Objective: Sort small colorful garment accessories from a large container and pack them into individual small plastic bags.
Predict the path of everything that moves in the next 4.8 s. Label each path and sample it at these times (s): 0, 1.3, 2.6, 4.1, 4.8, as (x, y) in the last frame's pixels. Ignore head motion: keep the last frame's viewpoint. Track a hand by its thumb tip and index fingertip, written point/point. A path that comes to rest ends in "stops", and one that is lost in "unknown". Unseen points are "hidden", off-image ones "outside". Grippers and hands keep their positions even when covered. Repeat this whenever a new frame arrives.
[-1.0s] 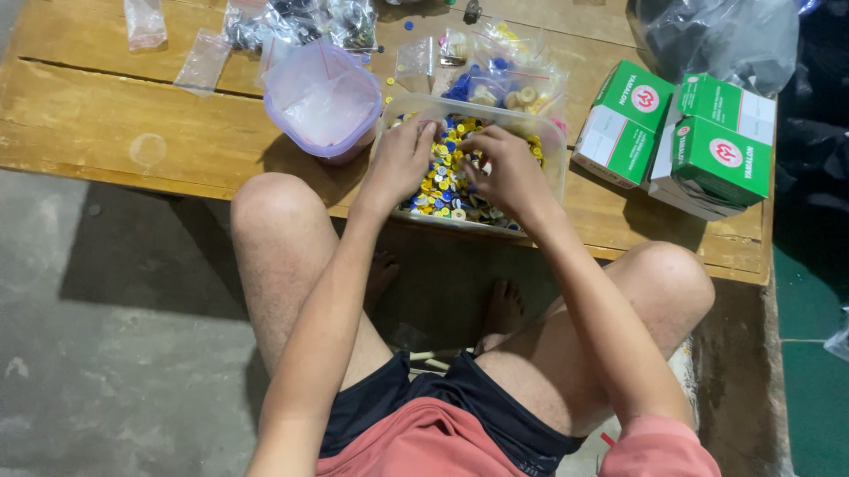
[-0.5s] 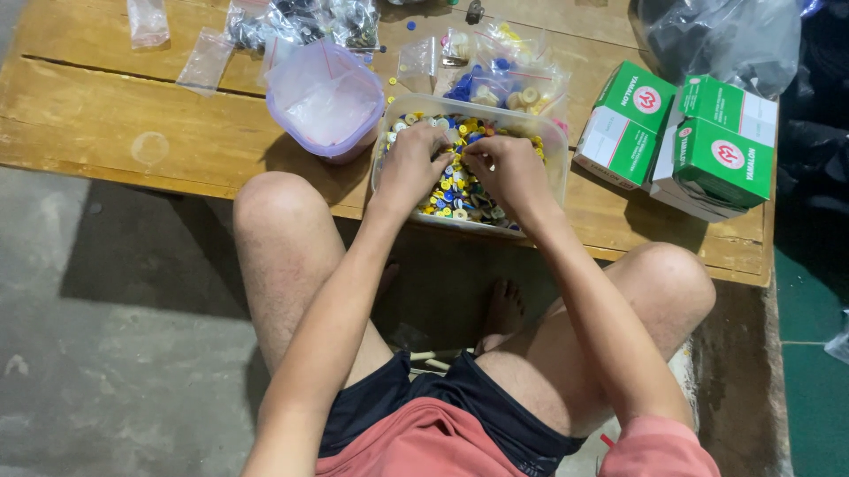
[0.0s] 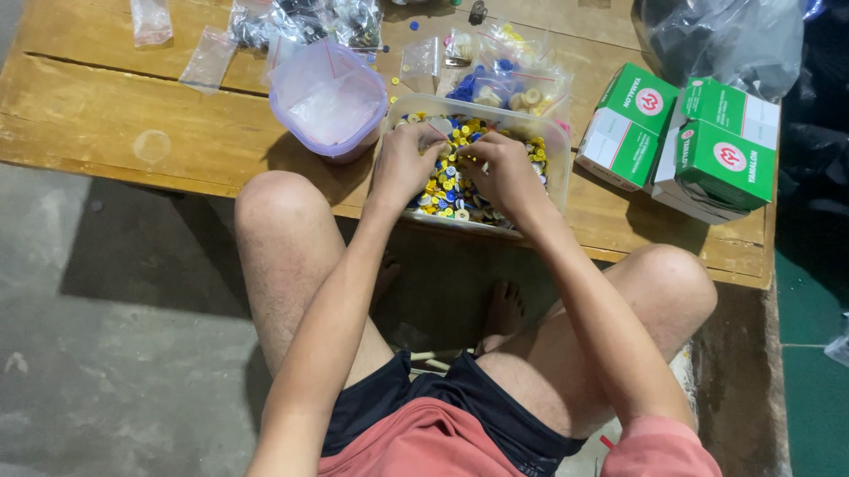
small clear plastic bag: (436, 130) (439, 138) (444, 131) (454, 131) (443, 135)
left hand: (443, 145)/(448, 141) (440, 158)/(440, 150) (455, 143)/(456, 131) (478, 130)/(480, 122) (453, 142)/(449, 138)
right hand: (468, 160)/(459, 153) (457, 163)/(448, 158) (490, 123)/(483, 136) (486, 128)/(465, 131) (469, 152)/(468, 148)

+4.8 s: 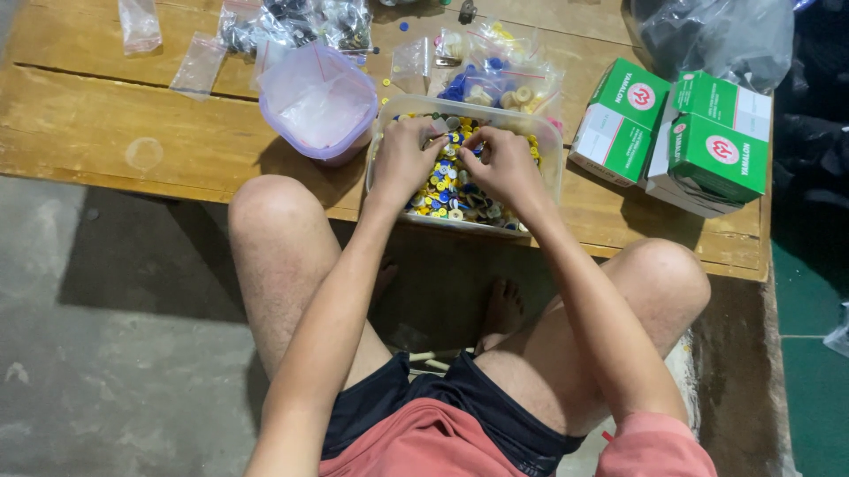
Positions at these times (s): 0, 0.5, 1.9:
right hand: (463, 150)/(462, 146) (464, 138)/(462, 131) (481, 150)/(477, 151)

